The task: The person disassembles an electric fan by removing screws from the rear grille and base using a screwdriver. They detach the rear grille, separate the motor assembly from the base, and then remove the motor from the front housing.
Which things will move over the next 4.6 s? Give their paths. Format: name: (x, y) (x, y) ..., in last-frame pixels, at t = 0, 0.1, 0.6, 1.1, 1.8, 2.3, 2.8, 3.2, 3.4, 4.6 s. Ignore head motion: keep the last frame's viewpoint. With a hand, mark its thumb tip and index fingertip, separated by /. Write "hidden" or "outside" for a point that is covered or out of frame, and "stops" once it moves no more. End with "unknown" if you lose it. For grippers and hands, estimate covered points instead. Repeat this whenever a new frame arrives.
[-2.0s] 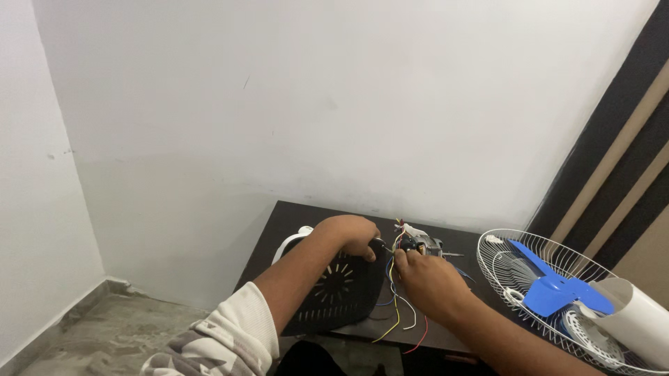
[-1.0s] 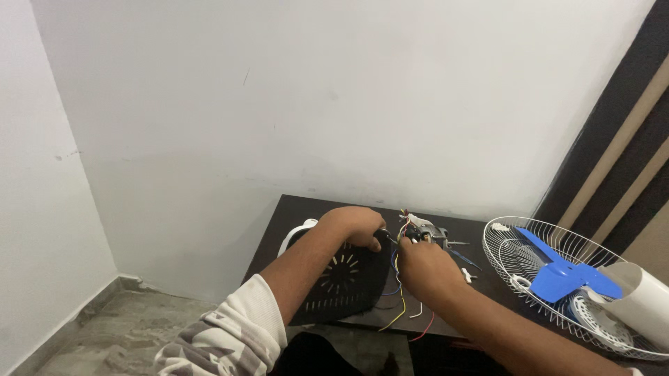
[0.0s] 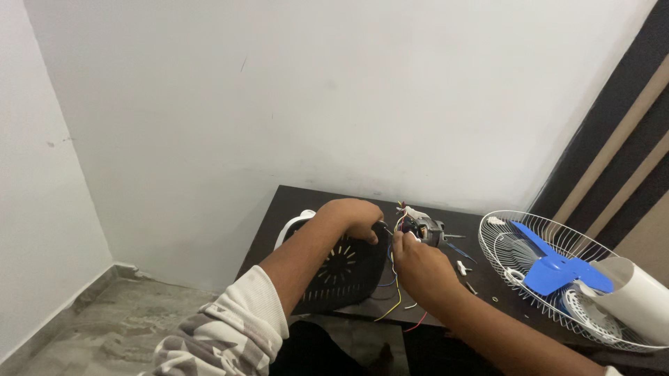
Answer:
green screwdriver: (394, 235) (393, 236) (392, 236) (409, 273) (437, 303) stops
small screw: hidden hidden hidden (530, 318) (530, 318) (526, 319) (536, 319) (407, 283) (382, 278) (377, 292)
left hand: (373, 245)/(374, 230) (373, 245)/(372, 230) (374, 246)/(374, 231) (380, 238)/(369, 230) (383, 233)/(364, 228) (382, 232)/(364, 230) (382, 232)/(362, 230) (377, 243)/(365, 227) (376, 244)/(367, 222) (376, 238)/(368, 229)
right hand: (404, 259)/(404, 243) (405, 259)/(404, 245) (395, 237)/(389, 248) (414, 272)/(405, 268) (455, 284)/(460, 283) (523, 319)/(529, 319) (527, 317)/(532, 321) (407, 289)/(405, 284) (384, 281)/(380, 278) (373, 293)/(379, 292)

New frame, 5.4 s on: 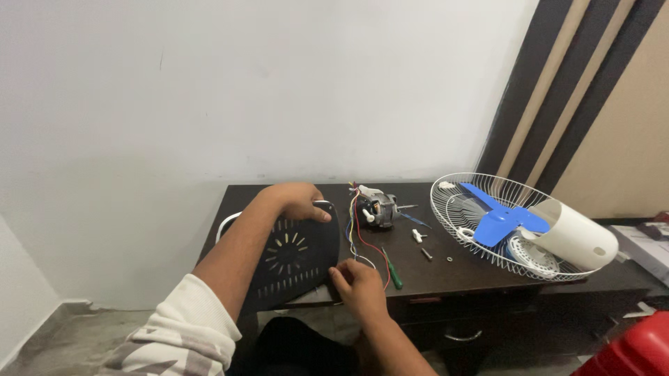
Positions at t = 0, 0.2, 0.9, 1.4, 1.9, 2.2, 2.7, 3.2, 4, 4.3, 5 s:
white fan base with black underside: (284, 252) (284, 252) (284, 250) (285, 250) (283, 251) (283, 254) (284, 252) (284, 251) (281, 250) (285, 246) (291, 280)
green screwdriver: (392, 270) (392, 270) (392, 270) (392, 270) (392, 270) (392, 270) (392, 270) (392, 270) (386, 261) (394, 263) (407, 267)
left hand: (327, 221)/(319, 212) (327, 220)/(319, 209) (327, 219)/(318, 212) (325, 219)/(317, 213) (326, 221)/(317, 214) (327, 220)/(317, 210) (327, 220)/(318, 212) (328, 219)/(320, 212) (329, 214)/(317, 208) (328, 210)/(317, 207) (280, 237)/(284, 204)
right hand: (332, 271)/(338, 272) (334, 276)/(337, 267) (331, 274)/(337, 269) (331, 270)/(338, 272) (330, 274)/(336, 273) (333, 274)/(337, 269) (333, 270)/(338, 272) (332, 272)/(337, 271) (391, 265)/(401, 256) (394, 265)/(401, 262) (408, 270)/(410, 261)

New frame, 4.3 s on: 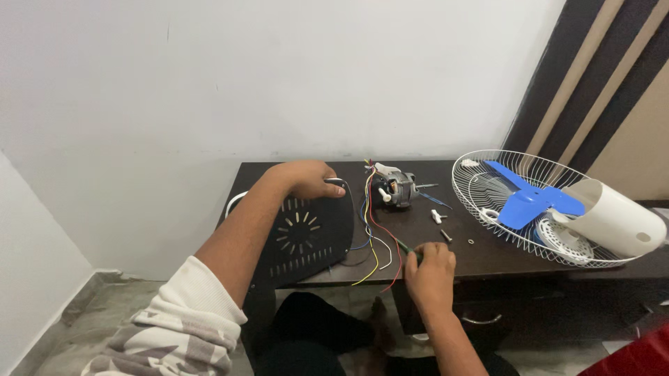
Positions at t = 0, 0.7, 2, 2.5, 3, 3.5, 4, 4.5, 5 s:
white fan base with black underside: (297, 231) (302, 267) (313, 349) (319, 299) (331, 284) (339, 284) stops
green screwdriver: (411, 252) (425, 256) (416, 308) (403, 303) (410, 267) (421, 310) (418, 315) stops
left hand: (342, 195)/(331, 191) (290, 222)/(295, 188) (323, 350)/(311, 324) (332, 286)/(314, 269) (365, 271)/(378, 254) (369, 275)/(394, 265) stops
right hand: (411, 253)/(418, 251) (426, 259)/(429, 250) (407, 304)/(408, 292) (392, 299)/(395, 288) (404, 263)/(408, 250) (415, 303)/(414, 297) (412, 306)/(414, 300) stops

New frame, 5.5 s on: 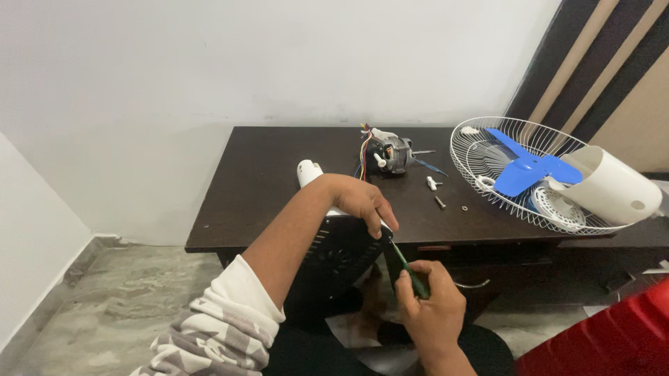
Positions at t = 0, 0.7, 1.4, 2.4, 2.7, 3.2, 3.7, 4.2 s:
green screwdriver: (411, 273) (411, 266) (406, 270) (401, 264) (399, 259) (401, 256) (403, 255) (448, 230)
right hand: (404, 269)/(412, 268) (407, 270)/(415, 261) (401, 268)/(409, 261) (398, 262)/(404, 259) (399, 259)/(403, 266) (399, 264)/(404, 260) (405, 257)/(396, 264) (448, 241)/(453, 222)

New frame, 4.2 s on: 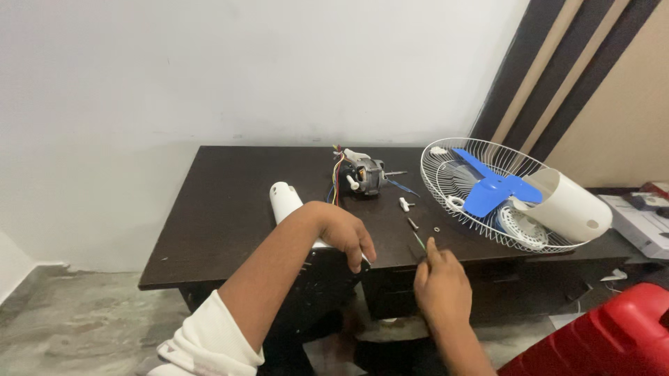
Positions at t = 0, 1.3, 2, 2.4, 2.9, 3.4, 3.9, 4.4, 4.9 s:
white fan base with black underside: (319, 272) (335, 269) (290, 288) (188, 259) (233, 187) (236, 205) (243, 196) stops
green screwdriver: (424, 250) (409, 227) stops
fan motor with colored wires: (363, 175) (363, 175) (363, 175) (363, 175) (363, 175) (363, 175) (363, 175) (370, 175) (377, 174)
left hand: (353, 270)/(372, 260) (390, 249)/(370, 247) (308, 277)/(285, 244) (131, 211)/(156, 176) (234, 154)/(208, 123) (238, 178)/(215, 140) (285, 210)/(257, 182) (360, 203)/(349, 154) (373, 181)/(357, 165)
right hand: (425, 260)/(428, 240) (354, 287)/(377, 248) (330, 311)/(328, 286) (392, 282)/(392, 267) (398, 272)/(391, 261) (390, 215)/(364, 222) (381, 223)/(378, 220) (373, 235)/(379, 227) (376, 240)/(381, 234)

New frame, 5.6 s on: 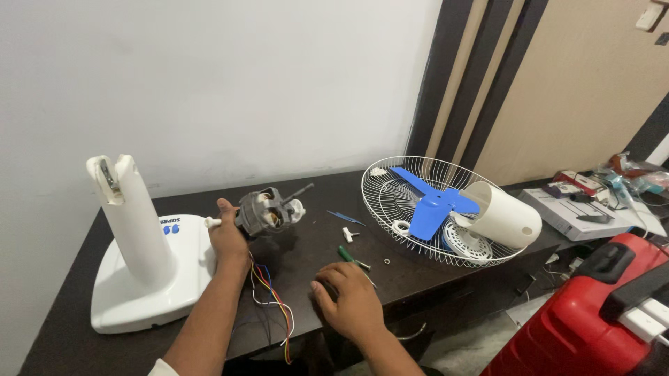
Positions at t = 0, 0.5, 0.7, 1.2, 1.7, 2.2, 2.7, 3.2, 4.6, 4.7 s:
fan motor with colored wires: (263, 213) (232, 210) (227, 209) (226, 206) (232, 210) (223, 213) (227, 213) (236, 213) (301, 280) (347, 312)
white cylindrical motor housing: (501, 215) (501, 215) (486, 205) (479, 204) (418, 178) (298, 203) stops
left hand: (216, 199)/(235, 212) (198, 214)/(230, 200) (207, 218)/(232, 203) (207, 214)/(230, 201) (202, 216)/(236, 203) (207, 219)/(230, 204) (209, 220)/(231, 203) (218, 223)/(242, 209) (269, 230)/(295, 249) (312, 243)/(328, 272)
right hand: (313, 286)/(317, 279) (460, 210)/(477, 195) (459, 199)/(518, 183) (483, 201)/(511, 185) (437, 172)/(457, 153) (313, 203)/(317, 183) (336, 217)/(339, 193) (458, 250)/(460, 218) (327, 330)/(381, 248) (335, 358)/(382, 260)

